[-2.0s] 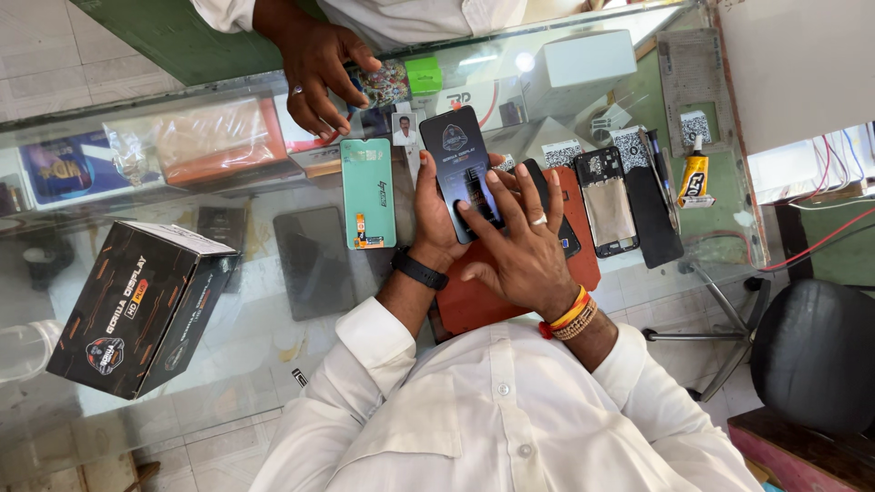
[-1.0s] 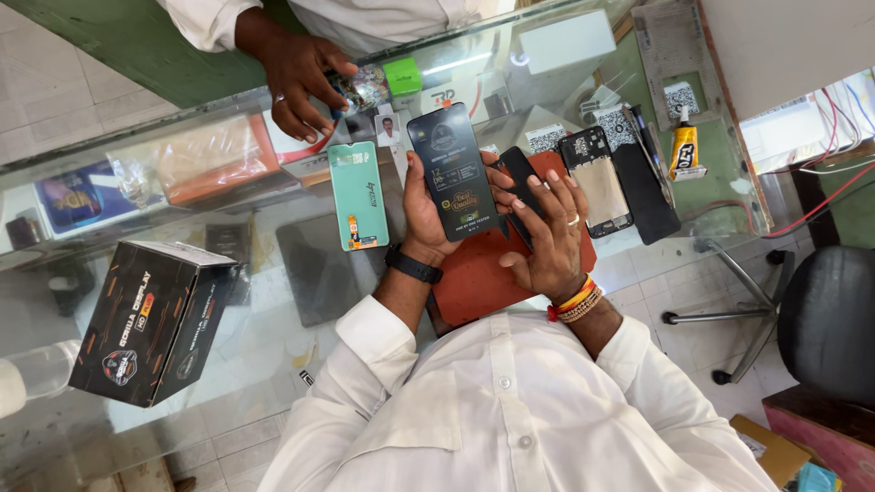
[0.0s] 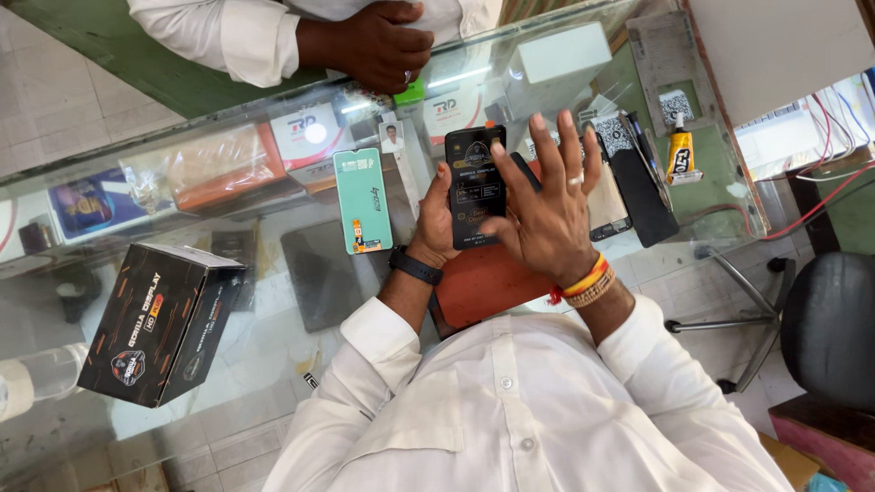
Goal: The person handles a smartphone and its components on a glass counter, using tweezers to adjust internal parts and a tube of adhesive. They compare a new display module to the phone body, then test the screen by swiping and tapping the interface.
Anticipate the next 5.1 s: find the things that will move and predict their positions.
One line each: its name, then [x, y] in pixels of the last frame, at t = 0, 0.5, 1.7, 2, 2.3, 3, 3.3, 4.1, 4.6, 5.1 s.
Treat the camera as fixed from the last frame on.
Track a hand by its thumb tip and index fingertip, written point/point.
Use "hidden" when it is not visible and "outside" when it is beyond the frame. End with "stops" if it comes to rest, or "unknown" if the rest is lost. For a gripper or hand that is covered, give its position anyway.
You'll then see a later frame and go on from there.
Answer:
left hand: [440, 160]/[492, 152] [445, 161]/[503, 156] [431, 160]/[512, 177] [437, 158]/[513, 175] [447, 159]/[496, 151] [441, 162]/[504, 166] [443, 163]/[498, 160] [442, 165]/[520, 188] [441, 165]/[516, 181] [446, 164]/[499, 161]
right hand: [481, 225]/[499, 148] [485, 208]/[501, 128] [498, 261]/[514, 188] [495, 241]/[523, 183] [470, 224]/[508, 175] [491, 241]/[515, 194] [475, 240]/[491, 176] [512, 210]/[536, 163] [506, 218]/[531, 165] [480, 235]/[495, 171]

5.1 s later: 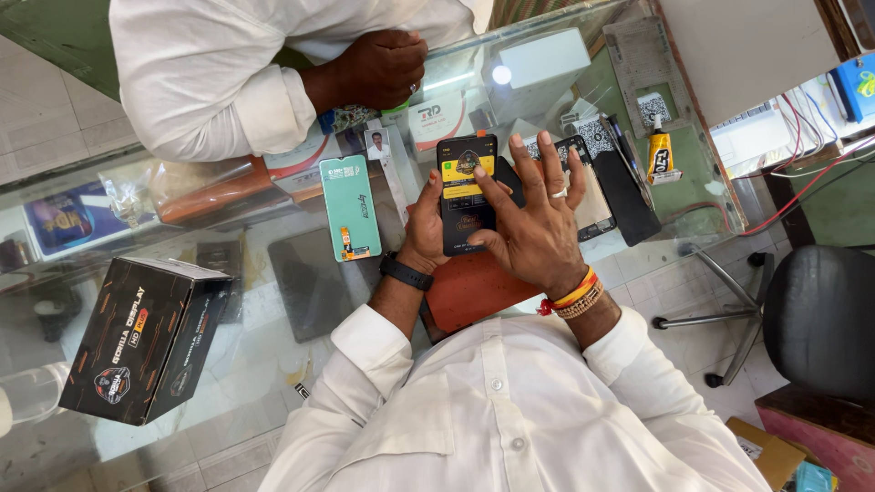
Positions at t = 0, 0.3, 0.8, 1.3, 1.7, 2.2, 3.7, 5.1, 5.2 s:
left hand: [430, 170]/[482, 166] [426, 168]/[490, 178] [419, 164]/[499, 181] [416, 164]/[493, 177] [413, 164]/[493, 177] [415, 164]/[476, 157] [411, 163]/[495, 178] stops
right hand: [467, 239]/[479, 175] [476, 286]/[501, 250] [486, 247]/[513, 244] [484, 245]/[501, 233] [482, 246]/[499, 227] [456, 272]/[460, 221] [512, 309]/[526, 306] [472, 307]/[466, 261] [472, 306]/[466, 260]

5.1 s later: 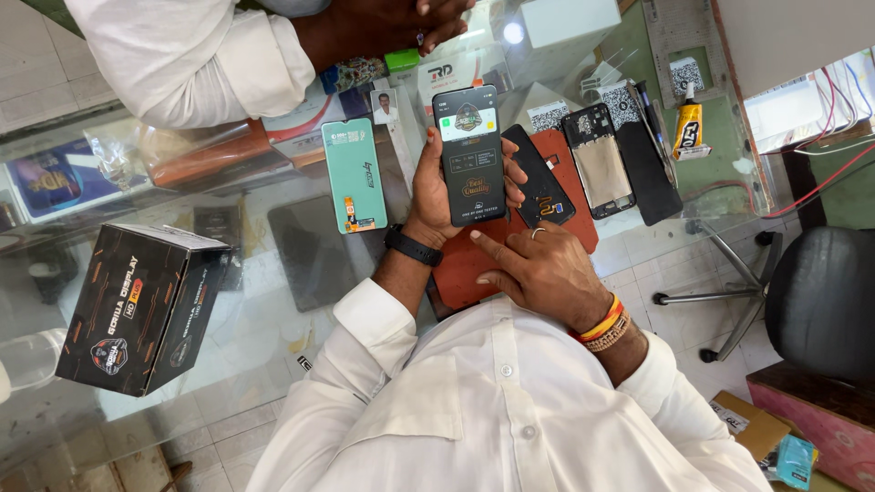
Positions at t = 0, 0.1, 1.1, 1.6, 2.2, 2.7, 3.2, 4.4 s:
left hand: [424, 128]/[512, 146] [426, 128]/[513, 146] [422, 129]/[511, 146] [427, 129]/[512, 147] [416, 125]/[499, 136] [419, 129]/[488, 126] stops
right hand: [479, 283]/[475, 236] [479, 283]/[475, 234] [471, 293]/[469, 239] [470, 280]/[471, 215] [474, 269]/[488, 212] [463, 269]/[493, 227] [456, 251]/[489, 207] [459, 260]/[489, 214]

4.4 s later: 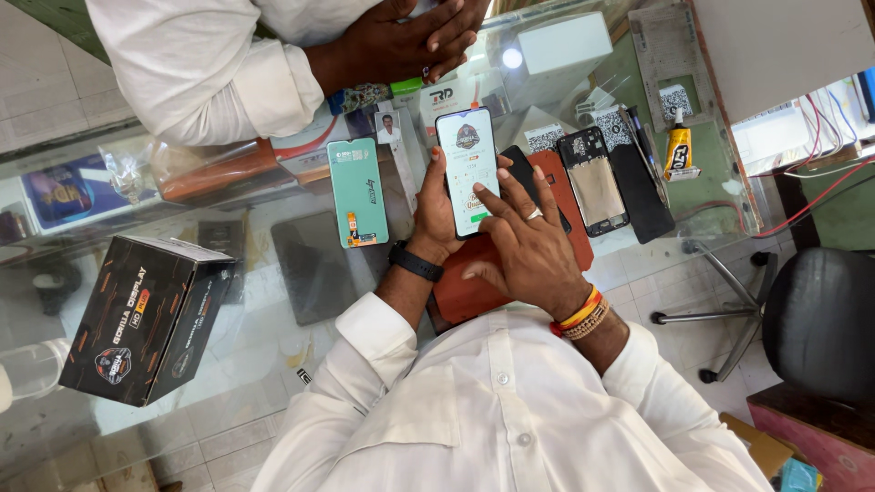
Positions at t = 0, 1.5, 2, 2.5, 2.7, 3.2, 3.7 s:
left hand: [430, 150]/[487, 142] [426, 149]/[490, 145] [426, 147]/[492, 145] [423, 146]/[500, 156] stops
right hand: [458, 275]/[487, 231] [463, 285]/[491, 243] [466, 280]/[496, 243] [480, 276]/[512, 241] [476, 281]/[507, 244] stops

